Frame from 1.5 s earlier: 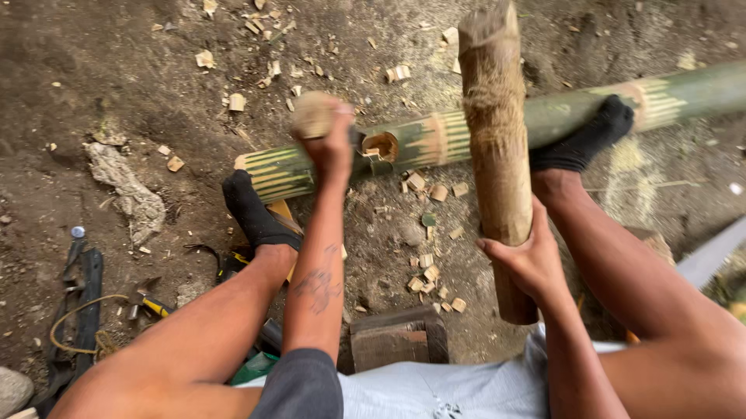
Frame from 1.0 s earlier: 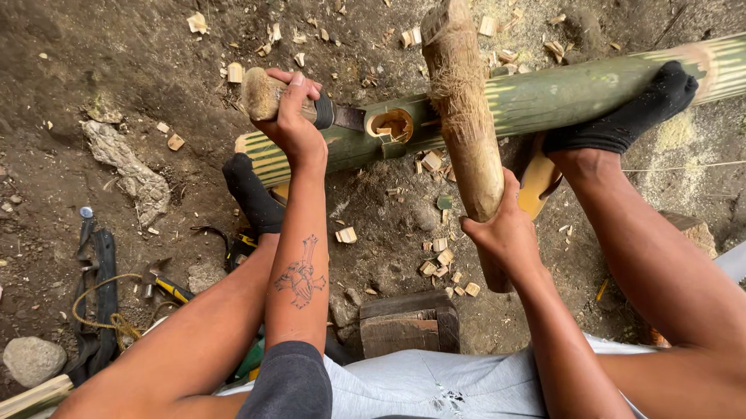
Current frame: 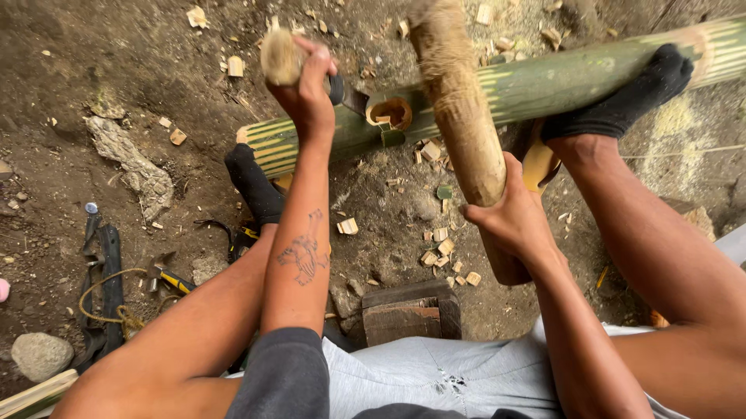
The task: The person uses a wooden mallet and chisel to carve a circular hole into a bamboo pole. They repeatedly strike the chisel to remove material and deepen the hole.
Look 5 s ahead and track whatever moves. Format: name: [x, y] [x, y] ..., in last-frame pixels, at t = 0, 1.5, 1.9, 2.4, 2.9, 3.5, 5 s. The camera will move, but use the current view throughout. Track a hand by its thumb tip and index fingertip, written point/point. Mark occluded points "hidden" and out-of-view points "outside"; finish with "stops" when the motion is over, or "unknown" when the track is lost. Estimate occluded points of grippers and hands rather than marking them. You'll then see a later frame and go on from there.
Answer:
wooden log mallet: [466, 134] [427, 99] [430, 101] [431, 104] [430, 106] [423, 120] [418, 113]
wooden-handled chisel: [312, 77] [305, 80] [303, 77] [306, 74] [315, 86] [334, 85] [352, 83]
left hand: [320, 55]/[318, 56] [306, 48]/[302, 49] [304, 51]/[300, 53] [311, 47]/[311, 49] [323, 59]/[324, 60] [347, 69]/[349, 66] [370, 70]/[373, 71]
right hand: [464, 209]/[504, 145] [432, 183]/[463, 158] [435, 184]/[464, 160] [428, 183]/[458, 158] [440, 182]/[461, 153] [445, 193]/[484, 76] [435, 198]/[461, 87]

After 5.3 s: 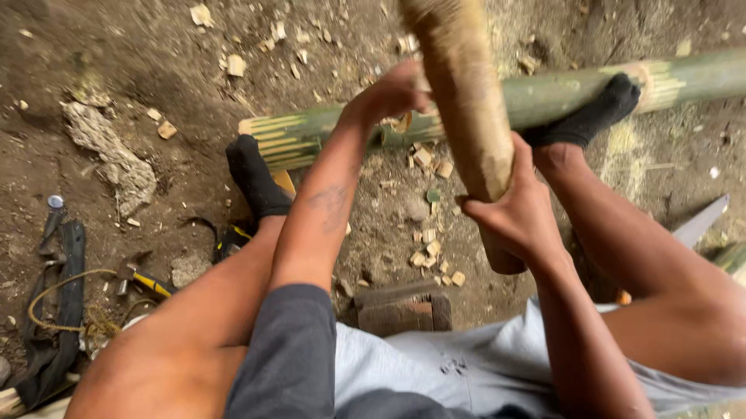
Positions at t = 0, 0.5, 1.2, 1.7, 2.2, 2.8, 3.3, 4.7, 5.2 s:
wooden log mallet: [469, 111] [450, 135] [448, 131] [452, 132] [519, 54] [428, 60] [499, 137] [482, 131] [493, 129]
wooden-handled chisel: [410, 91] [323, 84] [333, 108] [330, 98] [344, 93] [351, 91] [334, 77] hidden [396, 73]
left hand: [421, 91]/[435, 73] [328, 55]/[327, 56] [324, 83]/[327, 87] [328, 75]/[330, 81] [356, 71]/[356, 67] [370, 80]/[364, 70] [353, 53]/[352, 59] unknown
right hand: [466, 204]/[511, 132] [454, 216]/[485, 172] [451, 215]/[485, 167] [452, 214]/[484, 168] [481, 148]/[585, 35] [480, 163]/[515, 56] [482, 216]/[523, 165] [468, 205]/[506, 163] [477, 201]/[521, 147]

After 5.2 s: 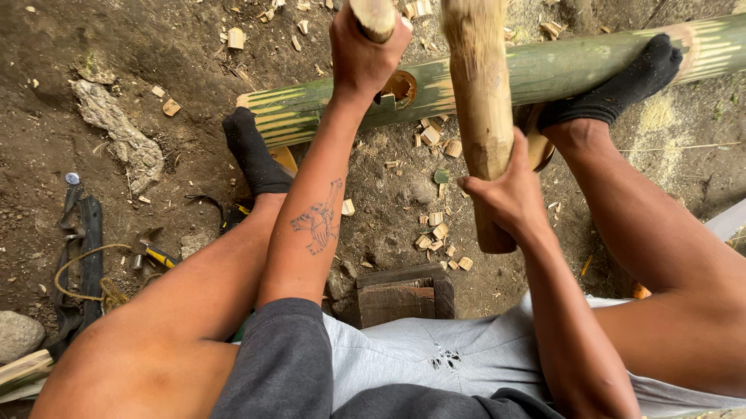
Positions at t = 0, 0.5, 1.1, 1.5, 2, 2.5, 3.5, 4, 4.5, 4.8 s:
wooden log mallet: [481, 99] [378, 57] [373, 69] [393, 79] [469, 97] [449, 100] [434, 85] [428, 102] [436, 99] [455, 88]
wooden-handled chisel: [375, 41] [342, 68] [352, 70] [358, 71] [365, 29] [363, 25] [358, 66] [358, 74] [373, 69] [381, 66]
left hand: [399, 18]/[391, 17] [385, 53]/[379, 55] [377, 55]/[374, 47] [381, 71]/[380, 63] [390, 12]/[366, 8] [382, 2]/[375, 1] [385, 52]/[376, 49] [384, 62]/[380, 61] [409, 59]/[394, 44] [401, 64]/[393, 57]
right hand: [464, 178]/[513, 118] [462, 175]/[476, 71] [458, 184]/[475, 81] [445, 184]/[472, 77] [466, 192]/[511, 133] [455, 187]/[492, 130] [485, 199]/[524, 86] [472, 202]/[502, 90] [463, 199]/[492, 103] [462, 205]/[518, 104]

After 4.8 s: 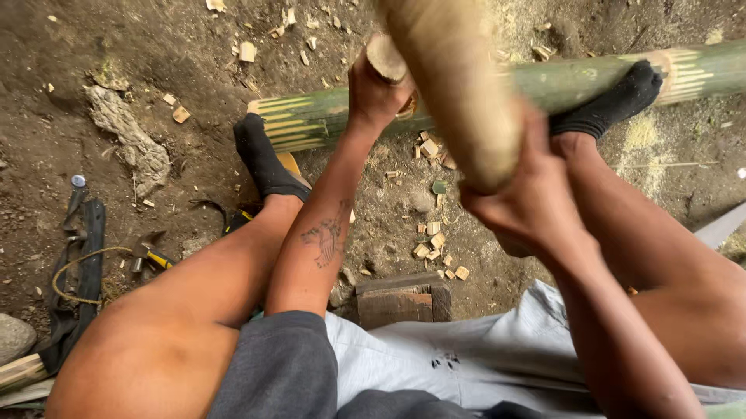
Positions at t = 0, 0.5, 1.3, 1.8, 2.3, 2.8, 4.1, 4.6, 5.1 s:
wooden log mallet: [460, 81] [504, 90] [486, 77] [487, 85] [536, 101] [471, 105] [563, 98] [506, 123] [447, 113]
wooden-handled chisel: [387, 70] [392, 42] [356, 73] [388, 85] [432, 114] [386, 33] [428, 72] [307, 64] [315, 43]
left hand: [406, 69]/[399, 62] [411, 31]/[393, 17] [374, 54]/[367, 54] [408, 78]/[399, 77] [447, 120]/[444, 108] outside [449, 68]/[449, 67] [304, 38]/[296, 39] [318, 6]/[313, 7]
right hand: [465, 190]/[517, 97] [474, 183]/[523, 113] [465, 173]/[524, 78] [471, 176]/[507, 65] [501, 185]/[565, 112] [453, 168]/[482, 140] [514, 180]/[577, 104] [484, 188]/[520, 142] [447, 186]/[481, 142]

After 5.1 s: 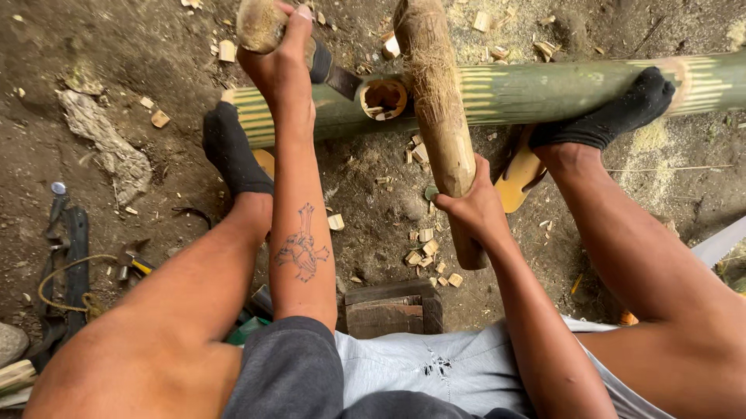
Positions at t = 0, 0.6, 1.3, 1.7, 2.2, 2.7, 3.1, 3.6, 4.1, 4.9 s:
wooden log mallet: [441, 122] [443, 114] [443, 117] [446, 115] [495, 111] [369, 58] [397, 57] [398, 64] [511, 106] [570, 92]
wooden-handled chisel: [297, 51] [302, 49] [302, 62] [323, 39] [321, 52] [333, 71] [339, 52] [355, 41] [373, 30] [483, 71]
left hand: [299, 12]/[295, 13] [298, 18]/[305, 22] [298, 33]/[297, 34] [321, 6]/[327, 18] [328, 16]/[333, 19] [359, 39]/[343, 38] [362, 33]/[358, 26] [375, 31]/[368, 23] [400, 21]/outside [520, 55]/[507, 36]
right hand: [440, 199]/[476, 152] [440, 194]/[475, 150] [440, 196]/[477, 151] [439, 194]/[476, 151] [469, 209]/[526, 113] [448, 165]/[458, 36] [447, 173]/[464, 60] [444, 182]/[475, 81] [478, 197]/[531, 140] [514, 182]/[573, 130]

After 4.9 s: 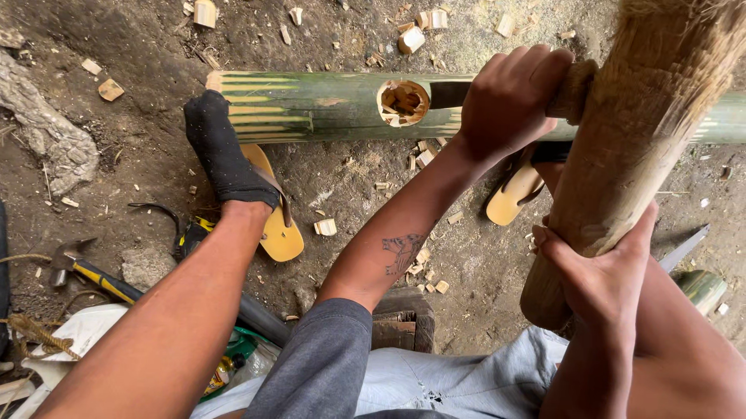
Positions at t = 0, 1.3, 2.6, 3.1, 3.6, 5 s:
wooden log mallet: [624, 145] [639, 148] [705, 254] [698, 251] [644, 158] [643, 150]
wooden-handled chisel: [519, 93] [496, 54] [488, 67] [482, 70] [509, 89] [495, 55]
left hand: [560, 82]/[561, 63] [527, 26]/outside [523, 45]/[506, 29] [518, 51]/[504, 40] [563, 74]/[553, 57] [544, 37]/[516, 20]
right hand: [545, 230]/[615, 184] [546, 248]/[640, 188] [496, 216]/[552, 167] [583, 226]/[598, 217] [570, 219]/[677, 165] [555, 209]/[665, 141]

